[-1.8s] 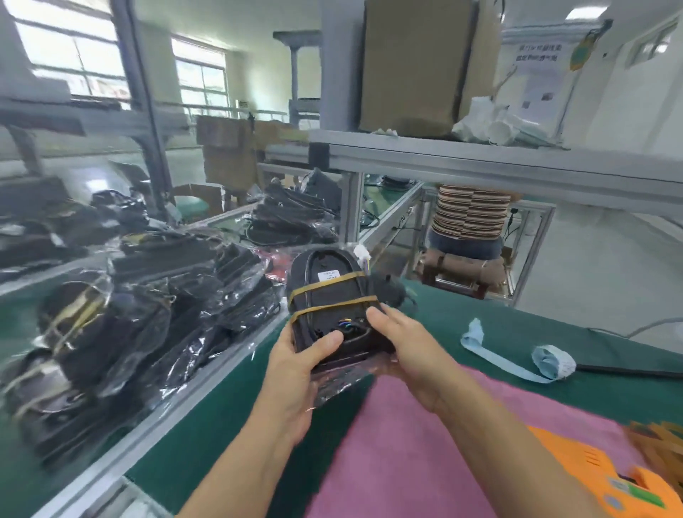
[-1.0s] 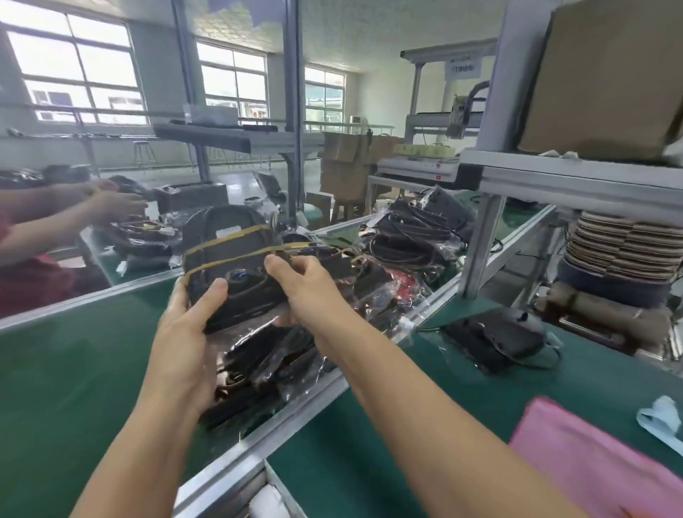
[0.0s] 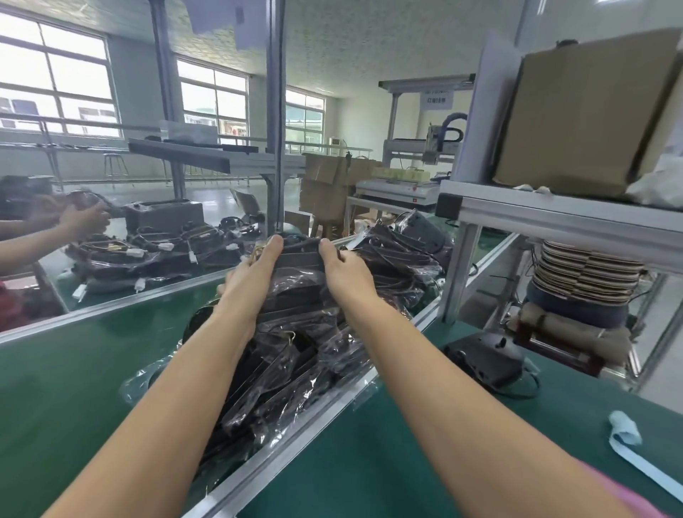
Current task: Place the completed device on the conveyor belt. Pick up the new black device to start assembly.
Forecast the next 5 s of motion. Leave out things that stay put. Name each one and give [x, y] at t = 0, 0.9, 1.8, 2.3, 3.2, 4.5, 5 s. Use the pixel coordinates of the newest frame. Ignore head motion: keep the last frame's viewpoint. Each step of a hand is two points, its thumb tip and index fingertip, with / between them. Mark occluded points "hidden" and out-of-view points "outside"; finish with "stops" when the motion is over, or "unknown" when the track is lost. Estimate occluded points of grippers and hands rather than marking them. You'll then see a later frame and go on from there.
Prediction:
black device with two rubber bands: [296, 276] [280, 300] [280, 300] hidden hidden hidden hidden
black device with cable and white connector: [488, 359] [481, 357] [486, 364] [597, 509] outside outside outside
left hand: [280, 228]/[270, 257] [466, 343]/[450, 331] [496, 359]/[493, 369] outside outside [598, 504]/[578, 460] [591, 487]/[558, 420]
right hand: [322, 235]/[323, 255] [473, 372]/[469, 372] [532, 412]/[563, 396] outside outside outside outside

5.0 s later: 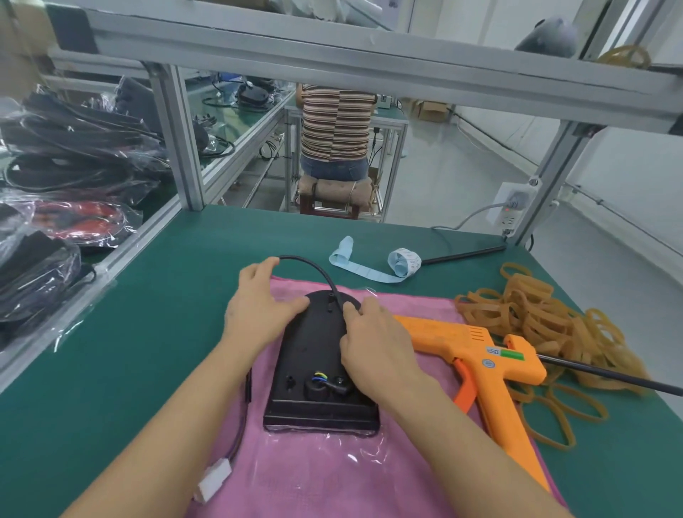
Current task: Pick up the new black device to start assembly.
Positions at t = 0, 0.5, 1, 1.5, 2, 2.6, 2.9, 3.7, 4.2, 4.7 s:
left hand: [301, 298]/[277, 259] [251, 286]/[265, 269] [247, 313]/[259, 311] [279, 313]/[291, 292] [290, 322]/[304, 306] [338, 403]/[319, 329] [318, 428]/[312, 369] [319, 416]/[301, 405] [316, 409]/[304, 402] [311, 406]/[322, 404]
right hand: [348, 324]/[347, 307] [343, 333]/[338, 304] [178, 513]/[237, 432] [250, 491]/[252, 480] [422, 331]/[408, 326] [331, 393]/[322, 372] [326, 386]/[320, 376] [379, 387]/[372, 384] [332, 296]/[330, 298] [353, 455]/[339, 439]

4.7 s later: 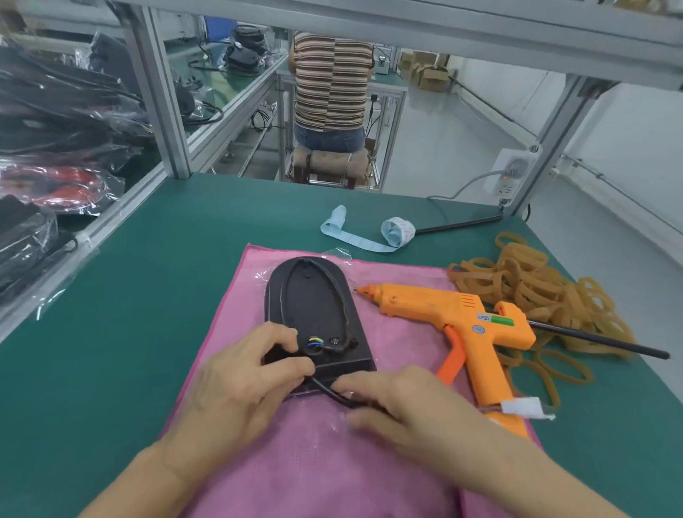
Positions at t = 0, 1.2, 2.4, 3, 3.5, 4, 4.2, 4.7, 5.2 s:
black device with cable and white connector: [316, 324] [317, 320] [317, 319] [311, 317] [319, 348] [323, 345] [316, 347] [316, 352] [314, 334]
left hand: [299, 370]/[310, 367] [303, 357]/[335, 342] [309, 378]/[353, 359] [317, 367]/[347, 341] [354, 343]/[372, 316] [356, 333]/[363, 343] [325, 320]/[352, 322] [336, 288]/[341, 285] [310, 223]/[348, 222]
right hand: [340, 416]/[327, 401] [347, 327]/[331, 313] [348, 323]/[356, 314] [344, 309]/[338, 303] [332, 318]/[329, 315] [348, 327]/[336, 315] [350, 374]/[342, 371] [353, 344]/[351, 347] [351, 240]/[353, 240]

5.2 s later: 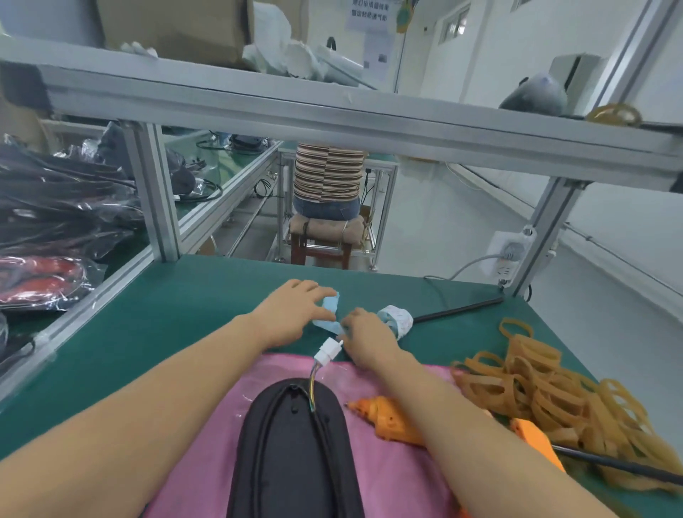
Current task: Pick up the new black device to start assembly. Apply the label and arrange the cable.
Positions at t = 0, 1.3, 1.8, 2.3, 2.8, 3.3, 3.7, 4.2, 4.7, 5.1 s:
black device with cable and white connector: [296, 459] [296, 459] [296, 459] [296, 459] [296, 459] [297, 488] [297, 487] [294, 483] [300, 471] [301, 477]
light blue label roll: [376, 319] [391, 316] [389, 329] [385, 338] [379, 341] stops
small white label: hidden [384, 326] [392, 330] [401, 322] [305, 431] [294, 429] [296, 429] [296, 423] [303, 420] [304, 425]
left hand: [299, 315]/[341, 311] [374, 335]/[382, 325] [378, 332]/[383, 329] [392, 326]/[377, 338] [298, 342]/[311, 322] [284, 417]/[280, 370] [276, 406]/[241, 374] [301, 431]/[298, 402] [303, 451]/[314, 410] [300, 447]/[313, 403]
right hand: [343, 331]/[346, 329] [381, 335]/[386, 325] [391, 339]/[393, 334] [403, 326]/[401, 328] [305, 431]/[300, 396] [291, 428]/[295, 394] [323, 402]/[360, 398] [335, 409]/[354, 427] [478, 370]/[509, 388] [511, 383]/[510, 384]

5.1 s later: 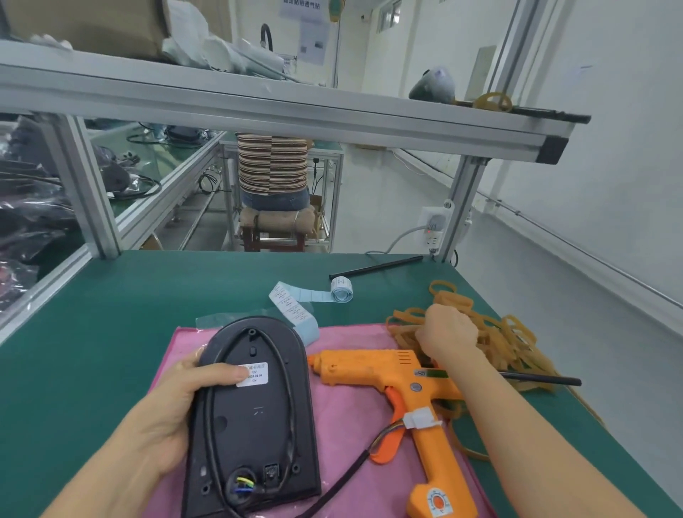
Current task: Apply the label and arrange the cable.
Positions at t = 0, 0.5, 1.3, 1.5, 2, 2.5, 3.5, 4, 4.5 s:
black device with cable and white connector: [253, 417] [246, 422] [241, 428] [248, 433] [255, 447] [242, 410] [250, 417] [249, 418] [258, 405]
small white label: [252, 375] [240, 379] [237, 389] [246, 396] [259, 416] [244, 377] [257, 371] [255, 383] [266, 367]
tan rubber band: hidden hidden [357, 309] [355, 320] [352, 349] [360, 330] [278, 299] [208, 352] [239, 369]
left hand: [247, 388]/[259, 357] [237, 400]/[254, 364] [220, 430]/[253, 370] [228, 431]/[267, 370] [238, 432]/[278, 379] [228, 395]/[259, 350] [280, 315]/[271, 303] [169, 338]/[158, 309] [221, 357]/[248, 348]
right hand: [432, 328]/[432, 330] [420, 304]/[439, 315] [367, 310]/[375, 300] [278, 344]/[285, 337] [309, 379]/[309, 388] [321, 351]/[318, 350] [249, 363]/[267, 342] [252, 370]/[248, 330] [264, 356]/[261, 315]

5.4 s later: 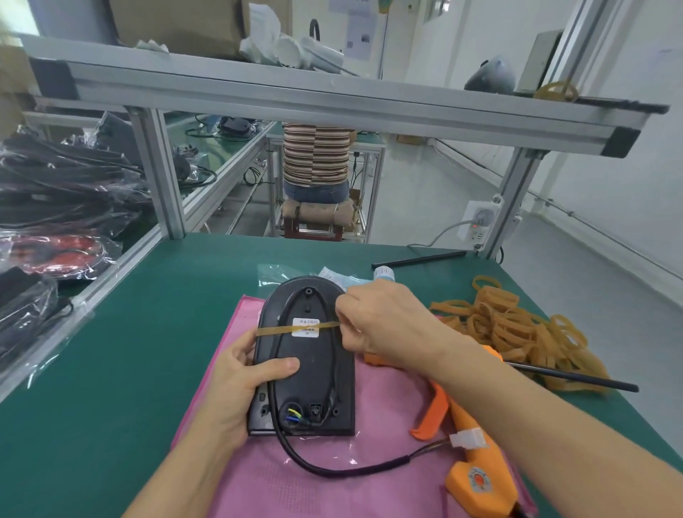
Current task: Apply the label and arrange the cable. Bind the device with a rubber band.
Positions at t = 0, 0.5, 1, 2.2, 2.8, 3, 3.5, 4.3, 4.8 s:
black device with cable and white connector: [304, 358] [308, 364] [304, 362] [280, 356] [306, 366] [316, 371] [310, 374] [303, 379] [298, 379]
small white label: [305, 328] [312, 331] [304, 327] [274, 315] [309, 327] [322, 332] [316, 334] [310, 341] [310, 341]
tan rubber band: [299, 328] [311, 344] [309, 336] [290, 316] [312, 335] [323, 340] [316, 340] [311, 346] [311, 346]
tan rubber band: hidden hidden hidden hidden hidden hidden [430, 293] [397, 320] [427, 294]
left hand: [299, 372]/[295, 333] [299, 378]/[302, 326] [295, 376]/[301, 348] [264, 383]/[294, 370] [297, 368]/[306, 345] [310, 375]/[315, 354] [313, 373]/[311, 367] [377, 489]/[389, 489] [376, 393]/[393, 371]
right hand: [355, 328]/[362, 324] [362, 364]/[367, 370] [361, 335]/[351, 326] [329, 319]/[324, 314] [396, 313]/[383, 312] [443, 299]/[450, 293] [438, 295]/[443, 309] [401, 326]/[405, 335] [432, 290]/[425, 302]

